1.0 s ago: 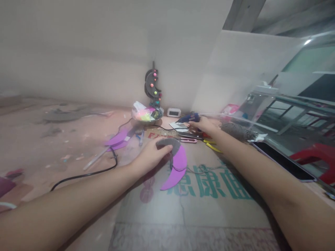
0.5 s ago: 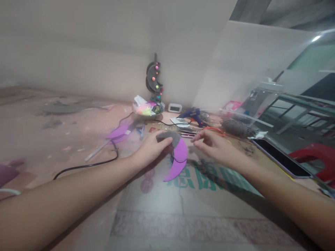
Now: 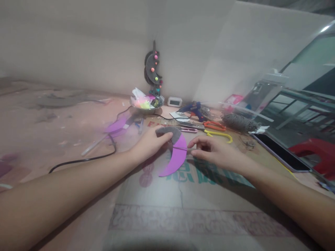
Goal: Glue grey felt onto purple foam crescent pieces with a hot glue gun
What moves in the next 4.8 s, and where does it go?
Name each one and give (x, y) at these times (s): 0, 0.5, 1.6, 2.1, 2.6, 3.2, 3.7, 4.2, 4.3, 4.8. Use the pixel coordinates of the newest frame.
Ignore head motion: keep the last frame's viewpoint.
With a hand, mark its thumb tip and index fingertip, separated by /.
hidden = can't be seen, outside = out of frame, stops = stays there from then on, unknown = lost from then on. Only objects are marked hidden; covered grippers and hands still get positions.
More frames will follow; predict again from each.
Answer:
purple foam crescent partly wrapped in grey yarn: (179, 148) (181, 154) (183, 162) (186, 158) (185, 154) (184, 157) (185, 158) (182, 159) (182, 160) (182, 162)
grey yarn strand: (187, 150) (189, 145) (191, 146) (197, 146) (193, 145) (191, 144) stops
left hand: (173, 134)/(172, 138) (174, 140)/(175, 141) (177, 148)/(175, 150) (179, 145)/(177, 147) (180, 138)/(176, 145) (184, 149)/(183, 153) (183, 143)/(181, 147) (181, 143)/(174, 153) (182, 144)/(174, 154) (182, 146)/(175, 154)
right hand: (190, 153)/(190, 151) (195, 141)/(193, 144) (193, 141)/(192, 145) (197, 136)/(194, 130) (187, 147)/(192, 154) (188, 147)/(191, 154) (191, 142)/(192, 150) (195, 151)/(191, 150) (192, 154)/(186, 153) (190, 156)/(183, 158)

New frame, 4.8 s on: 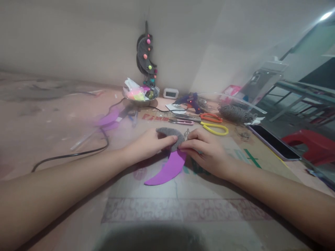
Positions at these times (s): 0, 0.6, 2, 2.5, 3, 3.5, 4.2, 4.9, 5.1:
purple foam crescent partly wrapped in grey yarn: (177, 154) (177, 150) (179, 153) (177, 146) (179, 149) (183, 147) (181, 149) stops
grey yarn strand: (187, 134) (197, 137) (187, 134) (188, 135) (189, 137) (189, 137) (188, 136) stops
left hand: (177, 138)/(170, 147) (176, 135)/(172, 144) (178, 138)/(171, 146) (175, 132)/(170, 141) (179, 135)/(172, 146) (179, 143)/(173, 148) (178, 135)/(176, 141) (179, 137)/(178, 141) (179, 138)/(179, 141)
right hand: (185, 148)/(179, 150) (226, 113)/(221, 123) (192, 132)/(191, 127) (186, 140)/(187, 153) (180, 140)/(185, 149) (185, 133)/(190, 146) (185, 135)/(187, 148) (187, 131)/(190, 141) (188, 130)/(191, 139)

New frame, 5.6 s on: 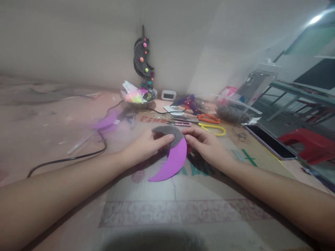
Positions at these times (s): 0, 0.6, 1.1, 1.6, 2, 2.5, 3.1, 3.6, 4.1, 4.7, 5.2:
left hand: (175, 137)/(174, 142) (177, 140)/(175, 143) (175, 136)/(172, 143) (174, 137)/(173, 142) (176, 138)/(175, 142) (175, 137)/(174, 142) (175, 136)/(174, 141) (177, 143)/(171, 148) (177, 139)/(170, 148) (178, 140)/(171, 149) (177, 140)/(173, 146)
right hand: (185, 136)/(182, 136) (184, 134)/(184, 140) (195, 127)/(195, 126) (185, 136)/(182, 142) (183, 137)/(184, 145) (183, 136)/(185, 145) (185, 135)/(185, 149) (180, 141)/(183, 147) (180, 140)/(188, 149) (180, 141)/(188, 149) (178, 144)/(185, 151)

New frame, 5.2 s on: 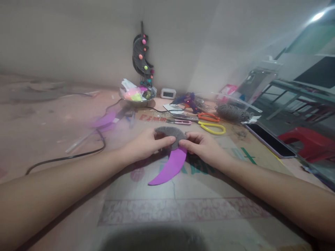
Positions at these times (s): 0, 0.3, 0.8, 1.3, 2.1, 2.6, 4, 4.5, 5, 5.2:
purple foam crescent partly wrapped in grey yarn: (177, 153) (179, 147) (180, 148) (180, 148) (179, 149) (180, 148) (187, 125) (177, 123) (182, 134) (183, 140)
grey yarn strand: hidden hidden hidden hidden hidden hidden hidden (177, 151) (178, 157) (179, 160)
left hand: (177, 139)/(172, 145) (178, 140)/(172, 148) (178, 144)/(171, 151) (177, 140)/(171, 148) (177, 141)/(171, 148) (177, 142)/(172, 147) (175, 133)/(171, 137) (167, 124)/(162, 135) (171, 133)/(171, 137) (173, 140)/(173, 142)
right hand: (178, 142)/(185, 149) (180, 136)/(185, 144) (181, 136)/(186, 144) (180, 137)/(185, 144) (179, 138)/(184, 145) (180, 136)/(186, 144) (193, 130)/(185, 133) (189, 139)/(186, 121) (188, 141)/(186, 130) (179, 146)/(177, 135)

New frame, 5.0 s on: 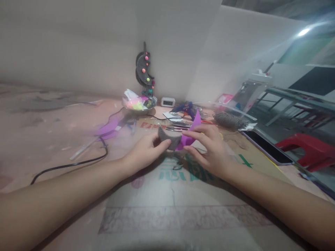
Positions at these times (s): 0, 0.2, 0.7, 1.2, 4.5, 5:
purple foam crescent partly wrapped in grey yarn: (181, 142) (182, 147) (181, 150) (175, 132) (141, 59) (165, 88)
grey yarn strand: (177, 165) (178, 168) (178, 168) (175, 160) (160, 139) (186, 169)
left hand: (171, 141)/(171, 145) (173, 148)/(172, 150) (173, 148)/(171, 151) (165, 132)/(161, 141) (108, 60)/(119, 72) (142, 87)/(141, 96)
right hand: (186, 149)/(184, 138) (179, 153)/(176, 142) (189, 146)/(187, 150) (185, 156)/(189, 157) (199, 146)/(197, 149) (200, 138)/(195, 128)

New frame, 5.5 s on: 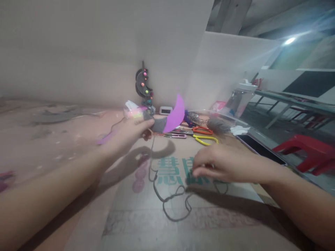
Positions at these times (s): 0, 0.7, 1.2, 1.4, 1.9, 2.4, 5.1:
purple foam crescent partly wrapped in grey yarn: (164, 120) (168, 136) (169, 139) (169, 139) (170, 141) (173, 143) (169, 139)
dark blue hot glue gun: (186, 117) (186, 117) (186, 117) (186, 117) (186, 117) (180, 116) (179, 151)
grey yarn strand: (179, 185) (178, 201) (179, 201) (182, 201) stops
right hand: (196, 174)/(199, 179) (204, 145)/(211, 165) (190, 165)/(180, 169) (196, 161)/(197, 186) (192, 133)/(198, 143) (187, 123)/(188, 116) (184, 156)/(192, 156)

